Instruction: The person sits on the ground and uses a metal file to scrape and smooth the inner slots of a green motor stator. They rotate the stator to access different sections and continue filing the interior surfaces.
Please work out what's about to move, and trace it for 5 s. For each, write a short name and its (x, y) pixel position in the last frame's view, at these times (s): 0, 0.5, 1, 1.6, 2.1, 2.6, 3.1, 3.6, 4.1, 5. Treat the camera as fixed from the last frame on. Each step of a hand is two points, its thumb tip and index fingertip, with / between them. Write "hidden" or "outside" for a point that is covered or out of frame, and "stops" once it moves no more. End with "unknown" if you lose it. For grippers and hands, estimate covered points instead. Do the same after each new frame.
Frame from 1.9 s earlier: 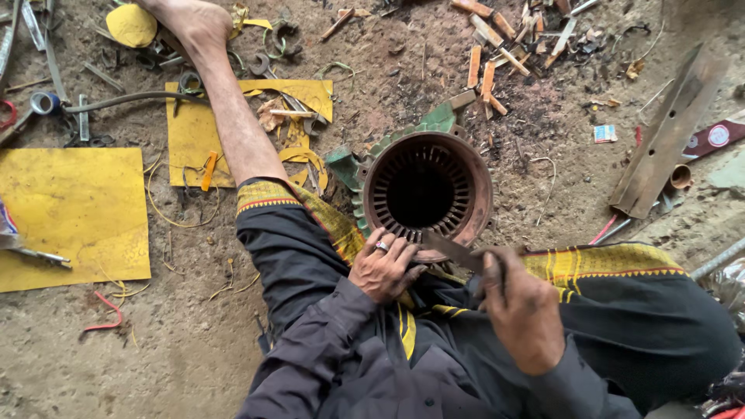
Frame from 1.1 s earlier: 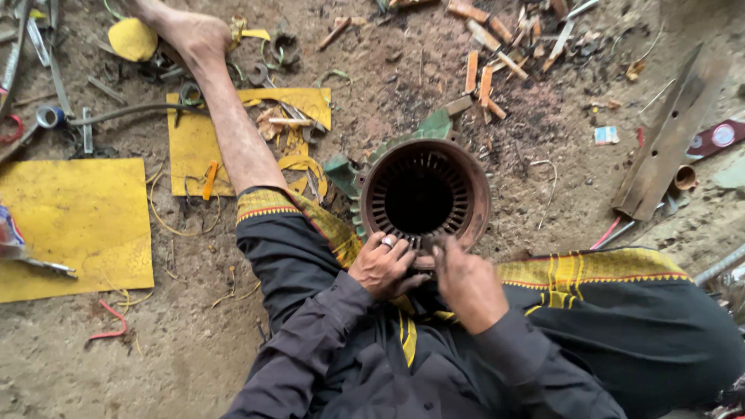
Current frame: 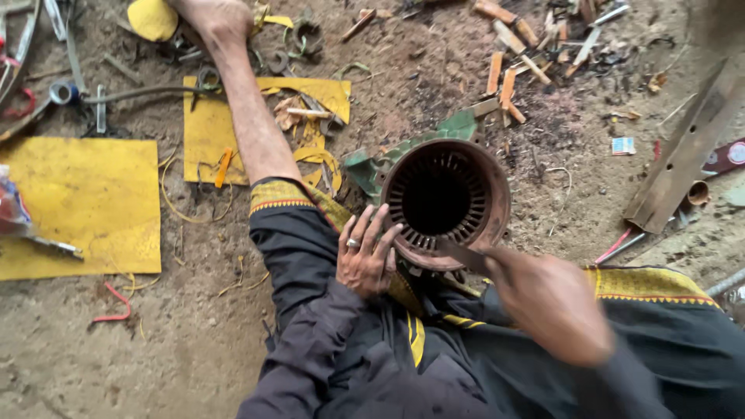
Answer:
flat metal file: (468, 257) (485, 279) (480, 283) (462, 271) (489, 279) (475, 276) (475, 264) (476, 252) (470, 263) (458, 267)
right hand: (496, 270)/(496, 261) (525, 306)/(523, 288) (511, 322)/(509, 291) (482, 316)/(482, 289) (521, 327)/(520, 297) (493, 305)/(494, 286) (437, 250)/(441, 246) (495, 260)/(492, 245) (490, 280)/(488, 266) (472, 297)/(475, 276)

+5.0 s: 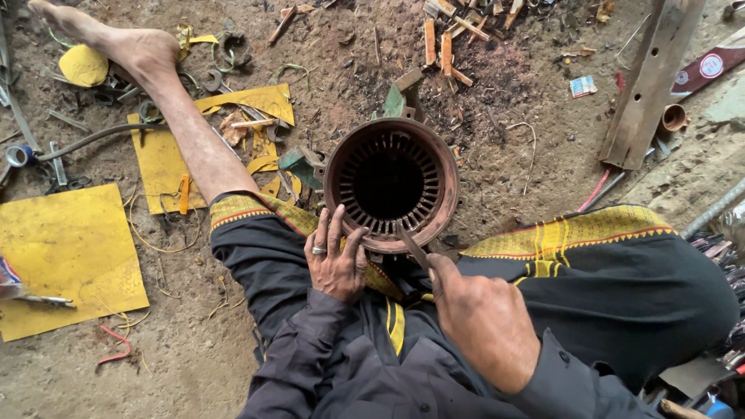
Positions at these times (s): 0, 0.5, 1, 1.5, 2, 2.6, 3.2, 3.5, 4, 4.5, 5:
flat metal file: (414, 249) (407, 240) (426, 233) (418, 245) (443, 227) (413, 250) (405, 242) hidden hidden hidden hidden
left hand: (362, 249)/(363, 226) (360, 251)/(362, 226) (363, 248)/(364, 225) (362, 242)/(361, 222) (410, 250)/(395, 233) (349, 252)/(351, 226) (351, 251)/(351, 222) (352, 255)/(351, 225) (347, 254)/(349, 226) (347, 255)/(348, 226) (329, 254)/(319, 225)
right hand: (433, 275)/(434, 253) (408, 248)/(410, 234) (442, 235)/(444, 231) (449, 294)/(449, 272) (511, 272)/(506, 245) (457, 273)/(455, 252) (418, 274)/(419, 256) (406, 214)/(417, 217) (396, 227)/(401, 228) (404, 221)/(411, 220) (421, 238)/(428, 238)

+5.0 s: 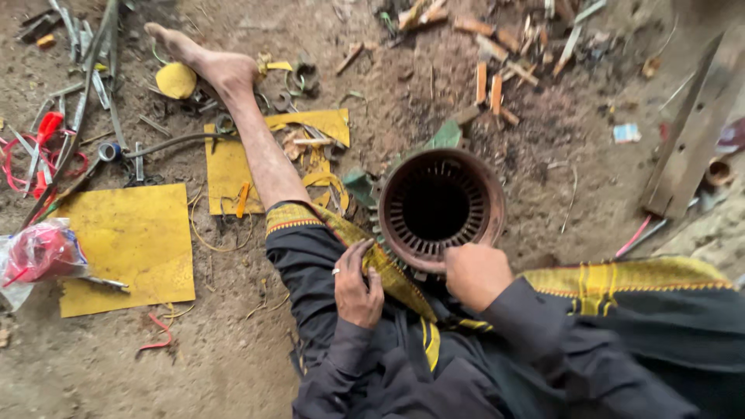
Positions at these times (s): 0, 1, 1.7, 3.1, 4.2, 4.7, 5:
green finned motor stator: (440, 209) (440, 209) (438, 203) (417, 143) (415, 132) (388, 116) (366, 112)
flat metal file: hidden (551, 199) (533, 210) stops
left hand: (371, 267)/(366, 239) (410, 273)/(364, 242) (401, 159)/(384, 131) (379, 106)/(354, 71) (372, 96)/(338, 63) (295, 93)/(285, 79) (310, 210)/(306, 196)
right hand: (457, 265)/(463, 267) (495, 245)/(499, 238) (440, 255)/(444, 252) (462, 234)/(475, 238) (456, 210)/(459, 208) (429, 157)/(458, 174) (379, 76)/(401, 95)

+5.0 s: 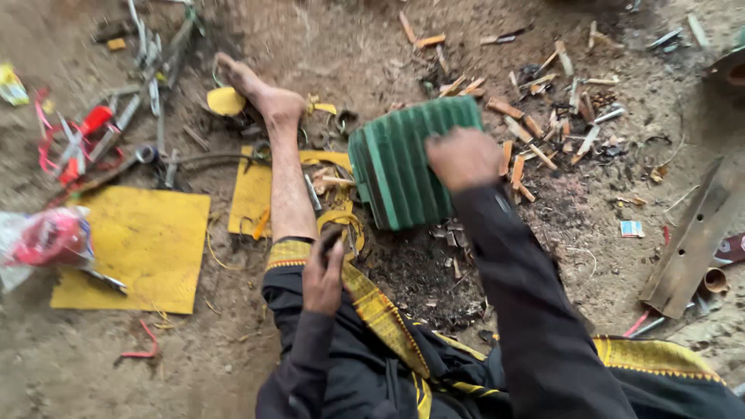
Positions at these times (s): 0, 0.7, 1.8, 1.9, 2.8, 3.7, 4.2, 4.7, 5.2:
green finned motor stator: (417, 163) (453, 159) (431, 162) (427, 172) (440, 248) (491, 277) (474, 219) (458, 218) (447, 213)
left hand: (339, 245)/(337, 230) (383, 245)/(377, 220) (432, 121)/(411, 86) (427, 130)/(407, 98) (444, 207)/(427, 174) (458, 292)/(480, 279) (447, 224)/(465, 186) (450, 207)/(460, 172) (455, 215)/(447, 169)
right hand: (434, 133)/(449, 154) (487, 246)/(477, 246) (457, 195)/(446, 187) (454, 211)/(441, 203) (487, 267)/(473, 266) (486, 295)/(507, 269) (480, 194)/(489, 193) (472, 177)/(479, 181) (465, 175)/(472, 178)

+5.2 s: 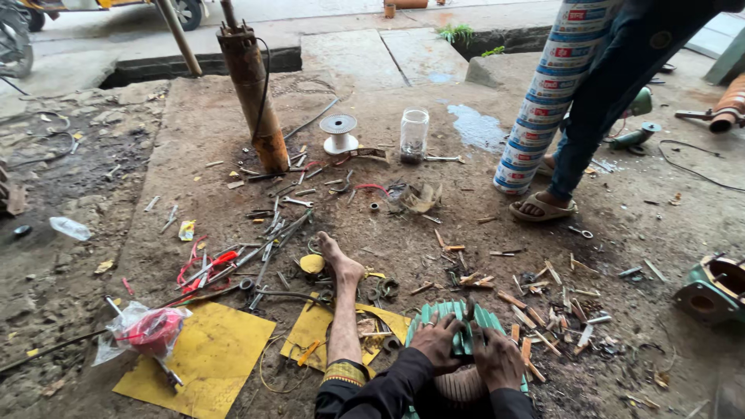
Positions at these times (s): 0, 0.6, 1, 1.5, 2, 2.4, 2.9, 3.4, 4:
green finned motor stator: (463, 355) (454, 349) (455, 351) (466, 355) (470, 346) (478, 355) (484, 356) (483, 355) (479, 365)
small orange insulation strip: hidden hidden hidden hidden hidden hidden hidden (428, 392) (616, 372)
left hand: (472, 364)/(462, 327) (467, 358)/(461, 328) (464, 357)/(459, 326) (458, 361)/(464, 325) (453, 345)/(457, 312) (448, 341)/(461, 311) (472, 329)/(463, 313) (471, 327)/(462, 314) (465, 325)/(459, 315)
right hand: (475, 325)/(482, 334) (468, 334)/(473, 335) (470, 341)/(484, 335) (482, 356)/(512, 337) (523, 393)/(542, 391) (453, 414)/(457, 407) (420, 387)/(427, 381) (429, 408)/(422, 413) outside

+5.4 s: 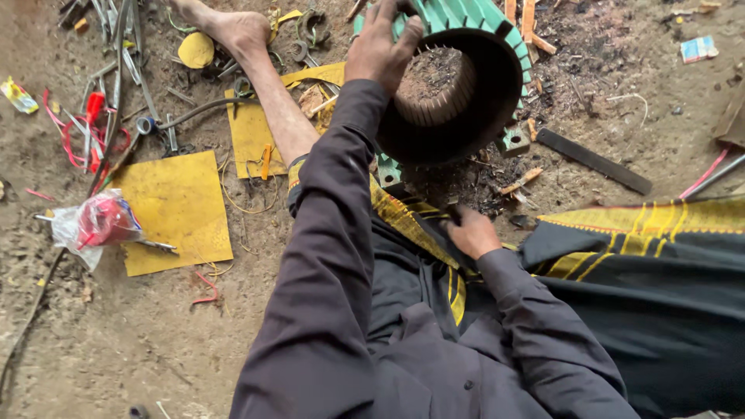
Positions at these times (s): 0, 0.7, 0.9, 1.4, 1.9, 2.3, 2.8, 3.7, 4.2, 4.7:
green finned motor stator: (445, 76) (409, 45) (404, 46) (406, 51) (405, 52) (407, 51) (413, 44) (418, 51) stops
flat metal file: (594, 161) (594, 161) (594, 161) (546, 147) (526, 158) (501, 160) (511, 275) (454, 139) (451, 137) (447, 117)
left hand: (416, 21)/(407, 11) (442, 41)/(399, 0) (425, 54)/outside (419, 42)/outside (419, 43)/outside (411, 44)/outside (419, 43)/outside stops
right hand: (445, 223)/(453, 207) (542, 142)/(554, 122) (535, 138)/(538, 124) (512, 158)/(513, 140) (490, 156)/(486, 153) (596, 161)/(592, 153) (519, 254)/(510, 268) (495, 169)/(491, 141) (490, 171)/(485, 141) (483, 146)/(480, 122)

